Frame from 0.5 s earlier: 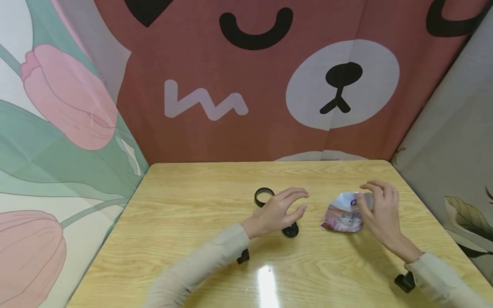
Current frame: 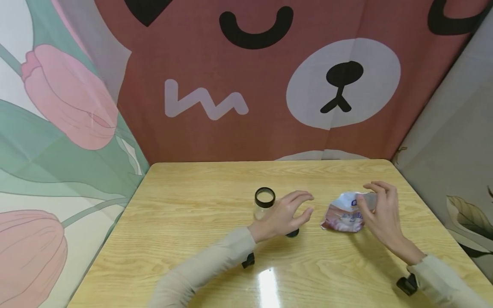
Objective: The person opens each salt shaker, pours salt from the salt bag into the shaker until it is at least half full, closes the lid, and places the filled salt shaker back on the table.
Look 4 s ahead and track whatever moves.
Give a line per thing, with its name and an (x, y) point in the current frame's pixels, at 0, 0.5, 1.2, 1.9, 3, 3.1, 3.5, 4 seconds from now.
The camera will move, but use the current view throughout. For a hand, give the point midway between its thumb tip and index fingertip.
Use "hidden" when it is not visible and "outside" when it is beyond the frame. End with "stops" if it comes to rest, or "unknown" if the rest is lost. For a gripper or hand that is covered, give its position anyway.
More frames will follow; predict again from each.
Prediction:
left hand: (316, 205) (322, 205) (328, 210) (331, 212) (333, 219) stops
right hand: (365, 191) (368, 194) (374, 193) (369, 200) stops

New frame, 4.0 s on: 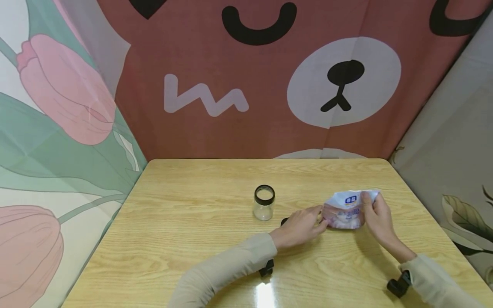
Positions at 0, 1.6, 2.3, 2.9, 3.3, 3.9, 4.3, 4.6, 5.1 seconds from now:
pink and white salt bag: (347, 210) (335, 198) (330, 186) (328, 185) (325, 185) (320, 182) (316, 180) (315, 180) (311, 180)
left hand: (328, 217) (319, 202) (314, 192) (313, 193) (309, 195) (305, 193) (300, 192) stops
right hand: (367, 198) (356, 193) (346, 192) (345, 188) (346, 188) (341, 184) (330, 187) stops

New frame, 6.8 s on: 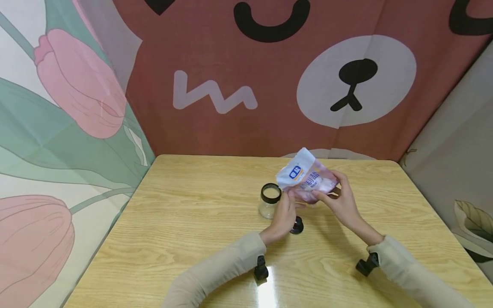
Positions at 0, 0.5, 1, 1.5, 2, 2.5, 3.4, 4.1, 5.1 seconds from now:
right hand: (325, 183) (323, 180) (319, 182) (322, 180) (333, 177) (319, 180) (316, 185) stops

